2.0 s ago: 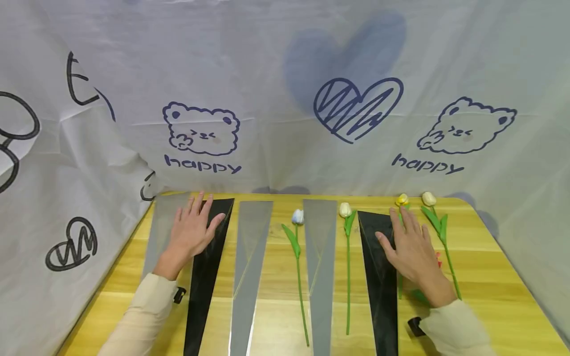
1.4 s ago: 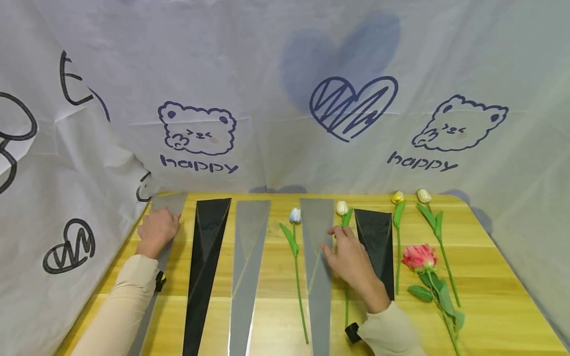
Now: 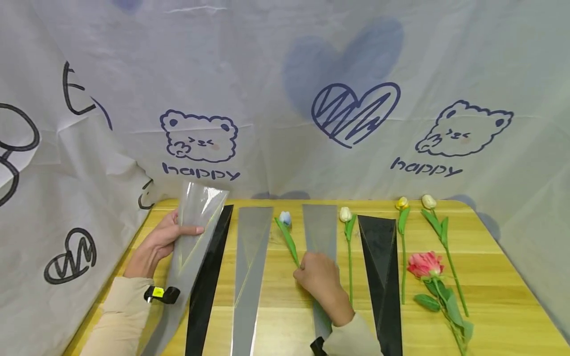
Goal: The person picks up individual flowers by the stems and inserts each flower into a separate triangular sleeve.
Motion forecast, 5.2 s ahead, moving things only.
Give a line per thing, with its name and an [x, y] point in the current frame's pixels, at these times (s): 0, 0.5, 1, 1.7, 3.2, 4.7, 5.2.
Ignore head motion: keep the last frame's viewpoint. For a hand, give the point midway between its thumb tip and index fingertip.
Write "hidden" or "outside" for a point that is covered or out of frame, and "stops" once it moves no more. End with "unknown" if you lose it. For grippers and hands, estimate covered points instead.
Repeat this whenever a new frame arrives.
translucent gray triangular sleeve: [184, 265] [238, 266] [251, 262] [265, 254] [270, 256] [274, 262] [275, 261]
blue-white tulip: [300, 268] [324, 233] [344, 222] [392, 193] [318, 216] [306, 229] [311, 227]
left hand: [205, 218] [245, 218] [261, 229] [277, 240] [283, 235] [291, 244] [288, 245]
right hand: [305, 266] [320, 229] [339, 214] [376, 196] [310, 220] [302, 232] [304, 230]

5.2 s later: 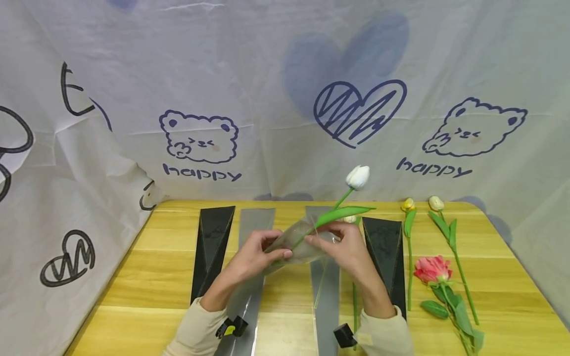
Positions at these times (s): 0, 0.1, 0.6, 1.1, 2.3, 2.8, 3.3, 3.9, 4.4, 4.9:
blue-white tulip: [313, 229] [313, 231] [315, 232] [310, 230] [301, 239] [301, 239] [297, 242] [287, 233] [291, 228] [294, 221]
left hand: [289, 248] [290, 248] [288, 247] [287, 244] [290, 249] [288, 252] [287, 252] [279, 246] [281, 235] [275, 224]
right hand: [306, 232] [305, 234] [313, 229] [338, 213] [324, 219] [326, 224] [318, 225] [336, 206] [317, 218] [312, 217]

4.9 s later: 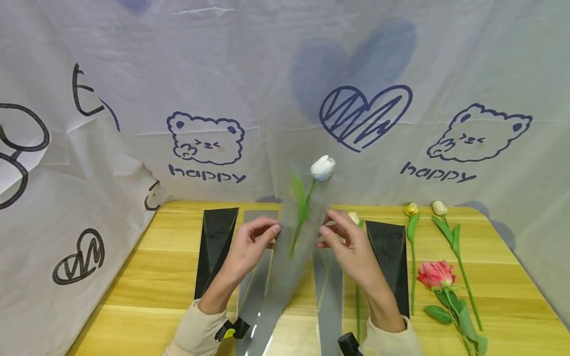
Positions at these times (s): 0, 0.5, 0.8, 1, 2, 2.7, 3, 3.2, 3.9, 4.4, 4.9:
translucent gray triangular sleeve: [289, 261] [291, 259] [287, 259] [284, 255] [300, 246] [209, 262] [173, 278] [171, 288] stops
blue-white tulip: [299, 223] [298, 220] [297, 222] [291, 218] [304, 230] [211, 247] [173, 268] [173, 274] [176, 265] stops
black triangular sleeve: [208, 270] [208, 270] [208, 270] [208, 270] [208, 270] [208, 270] [208, 270] [208, 270] [208, 270] [223, 282] [223, 276]
left hand: [280, 226] [278, 223] [279, 222] [275, 219] [295, 235] [208, 237] [174, 256] [172, 261] [208, 238] [231, 237] [223, 244]
right hand: [318, 219] [318, 219] [313, 218] [311, 216] [322, 216] [356, 209] [367, 211] [370, 214] [366, 224] [356, 241] [351, 250]

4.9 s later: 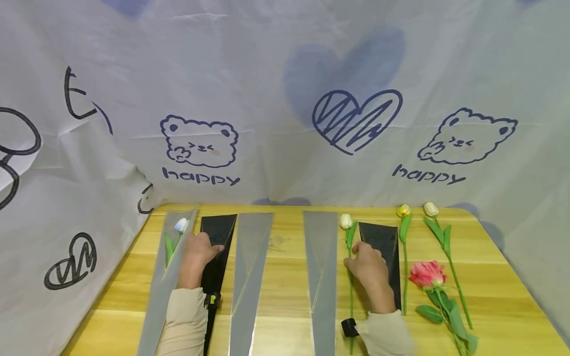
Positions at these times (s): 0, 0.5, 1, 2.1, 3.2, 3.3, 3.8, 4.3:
black triangular sleeve: [214, 277] [210, 278] [209, 275] [243, 269] [252, 269] [251, 270] [256, 274] [256, 276]
cream white tulip: [351, 278] [346, 279] [345, 276] [355, 231] [360, 211] [361, 212] [364, 211] [374, 204]
left hand: [217, 247] [216, 241] [223, 222] [239, 215] [257, 219] [259, 218] [266, 224] [271, 227]
right hand: [344, 252] [344, 252] [345, 245] [356, 217] [358, 212] [359, 213] [360, 214] [365, 209]

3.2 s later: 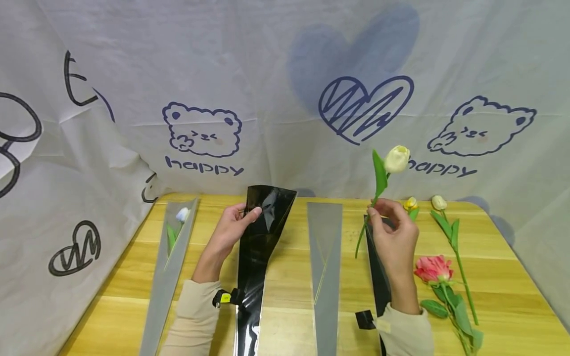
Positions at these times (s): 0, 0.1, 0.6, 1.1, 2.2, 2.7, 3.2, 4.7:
cream white tulip: [374, 203] [374, 203] [375, 203] [386, 196] [417, 189] [386, 195] [356, 201] [324, 225]
left hand: [261, 211] [262, 210] [270, 217] [274, 219] [287, 228] [292, 230] [293, 230] [300, 232]
right hand: [365, 205] [365, 206] [366, 207] [372, 202] [386, 196] [360, 200] [339, 207] [314, 226]

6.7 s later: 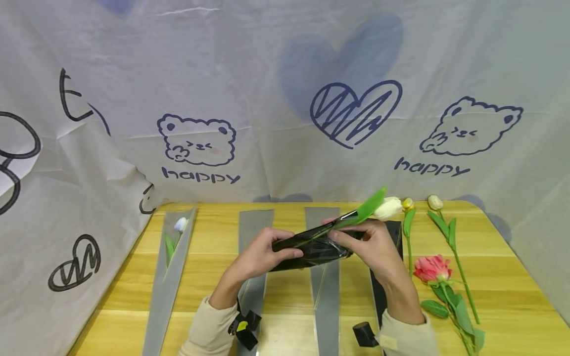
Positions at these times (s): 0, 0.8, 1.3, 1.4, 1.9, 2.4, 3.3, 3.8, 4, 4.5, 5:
black triangular sleeve: [282, 262] [283, 263] [281, 263] [282, 263] [279, 252] [293, 255] [297, 252] [291, 248] [298, 247] stops
cream white tulip: [333, 227] [327, 224] [321, 228] [321, 229] [301, 205] [308, 202] [304, 216] [293, 214] [298, 210] [296, 223] [300, 230]
left hand: [299, 250] [297, 249] [299, 247] [299, 246] [292, 233] [292, 222] [286, 218] [275, 211] [277, 210] [280, 212] [293, 225]
right hand: [325, 227] [354, 203] [344, 212] [344, 211] [348, 203] [325, 215] [321, 216] [312, 219] [316, 218] [315, 217] [320, 215]

